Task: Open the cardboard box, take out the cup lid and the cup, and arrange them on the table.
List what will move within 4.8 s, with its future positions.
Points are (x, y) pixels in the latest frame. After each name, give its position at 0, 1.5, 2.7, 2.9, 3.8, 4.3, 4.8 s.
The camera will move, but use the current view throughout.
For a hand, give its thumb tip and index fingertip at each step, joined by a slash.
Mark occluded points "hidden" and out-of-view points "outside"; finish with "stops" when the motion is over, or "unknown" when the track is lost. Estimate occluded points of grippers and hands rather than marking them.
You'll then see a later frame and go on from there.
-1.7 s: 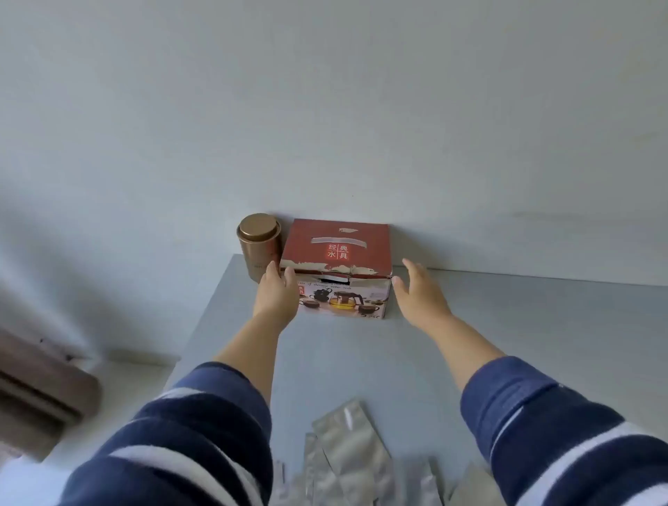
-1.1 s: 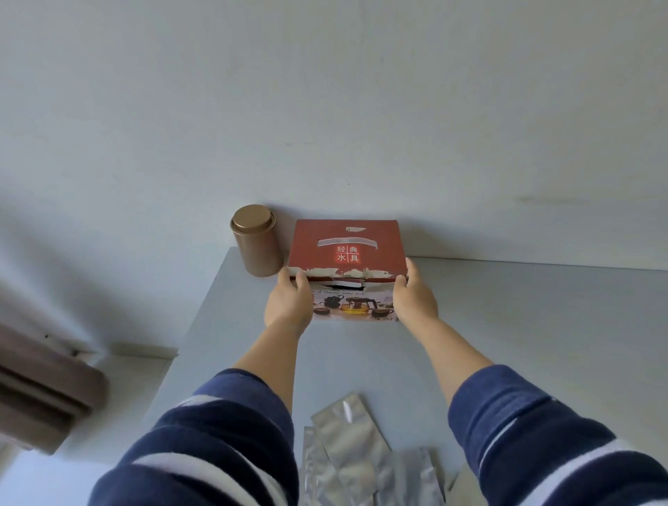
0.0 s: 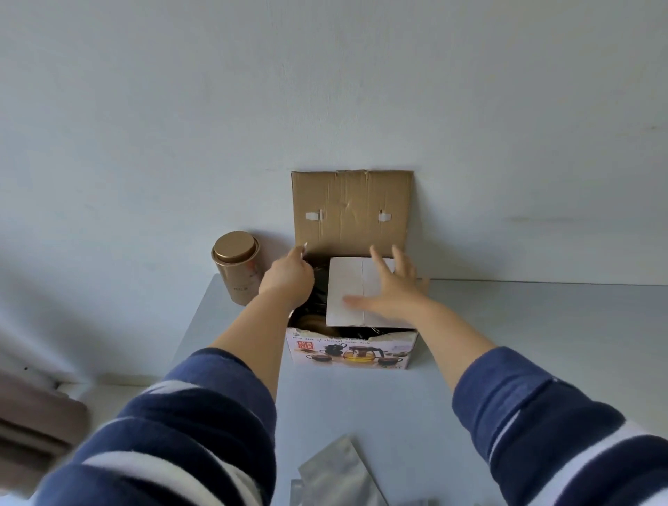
round wooden coaster: hidden hidden (336, 315) (341, 320) (559, 291) (546, 294) (574, 307)
round wooden coaster: hidden (373, 278) (399, 280) (428, 298) (609, 302) (594, 293) (627, 308)
round wooden coaster: hidden hidden hidden (336, 324) (538, 299) (530, 302) (531, 295)
round wooden coaster: hidden hidden hidden (422, 304) (600, 308) (585, 297) (593, 298)
left hand: (299, 261)/(300, 243) (325, 313)/(313, 309) (349, 320)/(312, 293) (359, 337)/(319, 311) (567, 312)/(532, 293) (559, 315)/(509, 284) (585, 323)/(531, 280)
right hand: (342, 298)/(372, 245) (363, 300)/(378, 273) (383, 303)/(402, 275) (407, 321)/(429, 292) (594, 318)/(604, 299) (577, 309)/(590, 289) (609, 319)/(629, 294)

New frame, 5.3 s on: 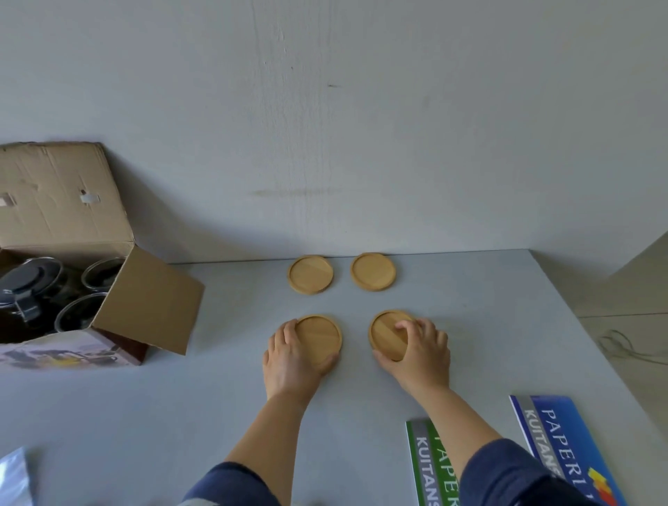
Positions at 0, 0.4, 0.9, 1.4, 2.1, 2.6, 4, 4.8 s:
glass cup with black handle: (80, 313) (80, 313) (80, 313) (96, 310) (65, 259) (264, 246) (303, 262) (303, 262)
glass cup with black handle: (104, 274) (104, 274) (104, 274) (102, 270) (153, 214) (333, 240) (370, 259) (370, 259)
left hand: (336, 347)/(290, 315) (225, 294)/(205, 268) (86, 312)/(61, 293) (105, 317)/(74, 305) (87, 268)/(47, 248) (277, 259)/(252, 236) (76, 287)/(52, 258) (75, 316)/(6, 272)
right hand: (373, 350)/(398, 326) (311, 314)/(327, 289) (77, 283)/(117, 254) (74, 290)/(138, 261) (122, 218)/(181, 205) (309, 240)/(352, 235) (126, 262)/(138, 245) (87, 287)/(114, 264)

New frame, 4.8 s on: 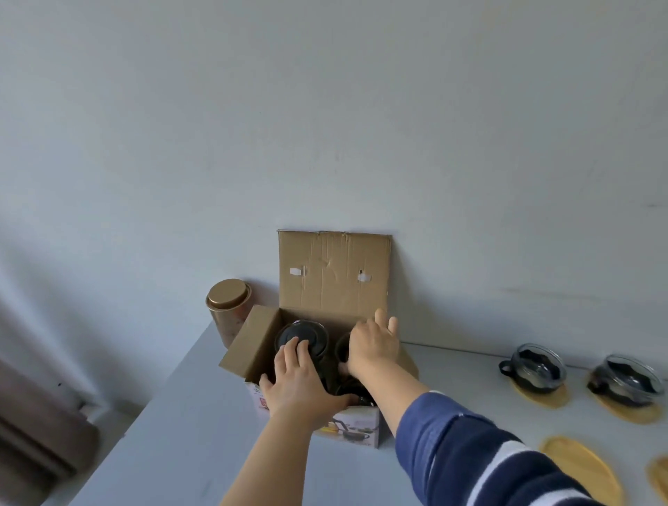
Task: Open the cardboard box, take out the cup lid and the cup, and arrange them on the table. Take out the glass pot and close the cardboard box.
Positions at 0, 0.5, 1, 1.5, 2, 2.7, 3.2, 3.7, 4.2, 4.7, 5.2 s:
glass cup with black handle: (355, 391) (360, 394) (364, 385) (430, 340) (592, 436) (591, 464) stops
glass cup with black handle: (348, 349) (417, 324) (452, 359) (532, 371) outside outside stops
glass teapot with black lid: (303, 344) (303, 344) (303, 344) (303, 344) (303, 344) (303, 344) (303, 344) (300, 354) (307, 349) (377, 296) (464, 367)
left hand: (356, 389)/(299, 334) (343, 385)/(345, 364) (365, 389)/(351, 374) (448, 368)/(412, 308) (620, 475)/(568, 396) (621, 492)/(568, 395) (444, 382)/(410, 331) (319, 395)/(260, 338) stops
right hand: (344, 357)/(363, 338) (396, 331)/(430, 298) (431, 364)/(466, 332) (510, 380)/(548, 348) (667, 448)/outside outside (518, 404)/(517, 365) (320, 361)/(328, 379) (314, 364)/(326, 366) (394, 295)/(408, 306) (478, 372)/(493, 389)

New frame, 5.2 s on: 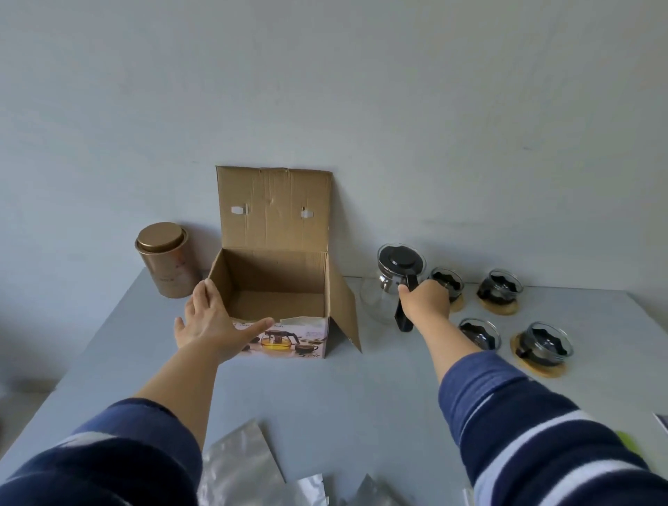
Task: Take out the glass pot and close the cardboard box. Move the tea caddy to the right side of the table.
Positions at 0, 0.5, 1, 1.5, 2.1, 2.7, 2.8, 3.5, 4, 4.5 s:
red cardboard tea set box: (274, 292) (274, 291) (264, 295) (255, 290) (265, 283) (265, 282) (262, 282) (266, 282) (263, 281) (275, 281)
left hand: (273, 318)/(209, 275) (265, 307)/(206, 275) (181, 304)/(192, 282) (196, 295)/(193, 275) (201, 289)/(200, 266) (209, 273)/(210, 257) (193, 270)/(205, 263) (204, 271)/(196, 266) (199, 298)/(203, 299) (177, 391)/(177, 369)
right hand: (403, 284)/(414, 298) (399, 288)/(425, 291) (340, 337)/(340, 336) (323, 273)/(328, 257) (291, 227)/(317, 216) (288, 247)/(311, 219) (289, 261)/(307, 235) (309, 281)/(300, 260) (295, 287)/(290, 263) (135, 275)/(193, 246)

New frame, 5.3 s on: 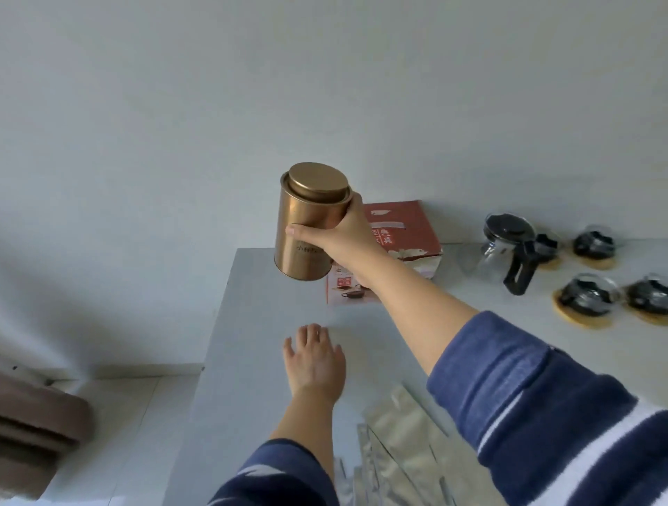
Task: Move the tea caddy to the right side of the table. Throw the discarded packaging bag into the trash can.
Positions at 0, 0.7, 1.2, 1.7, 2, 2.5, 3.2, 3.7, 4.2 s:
gold tea caddy: (311, 221) outside outside (664, 229) stops
bunch of silver foil bags: (412, 454) (412, 454) (412, 454) (412, 454) (412, 454) (412, 454) (422, 476) (384, 461) (387, 470)
left hand: (336, 339)/(322, 321) (566, 344)/(542, 313) (583, 338)/(542, 312) (579, 336)/(541, 312) (585, 337)/(543, 311) (519, 381)/(494, 352) outside/(344, 494) (372, 495)/(287, 479) outside/(362, 495)
right hand: (288, 229)/(330, 191) outside outside (653, 238)/outside (667, 260)/outside (663, 361)/(656, 324) outside/(552, 476) outside/(462, 436) outside/(432, 459)

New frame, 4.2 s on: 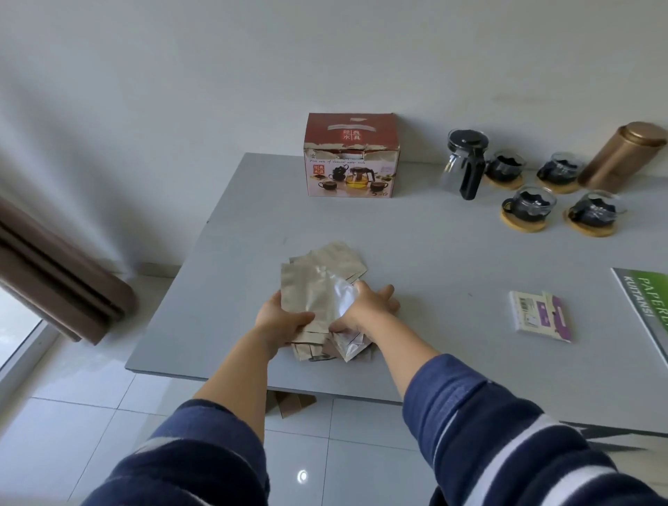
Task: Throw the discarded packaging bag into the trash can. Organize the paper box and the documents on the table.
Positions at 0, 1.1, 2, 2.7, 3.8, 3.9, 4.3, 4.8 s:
bunch of silver foil bags: (326, 297) (609, 328) outside outside hidden hidden hidden hidden
small white and purple box: (541, 315) (541, 315) (541, 315) (541, 315) (541, 315) (541, 315) (544, 308) (650, 262)
green Paperline receipt book: (647, 308) (647, 308) (647, 308) (647, 308) (647, 308) (647, 308) (662, 355) (661, 323)
left hand: (312, 316)/(300, 298) (598, 346)/(571, 308) outside outside outside/(665, 297) (625, 320)/(607, 289) (558, 317)/(517, 293) (633, 251)/(636, 257)
right hand: (328, 327)/(358, 291) (657, 373)/outside outside outside outside outside (657, 344)/outside outside

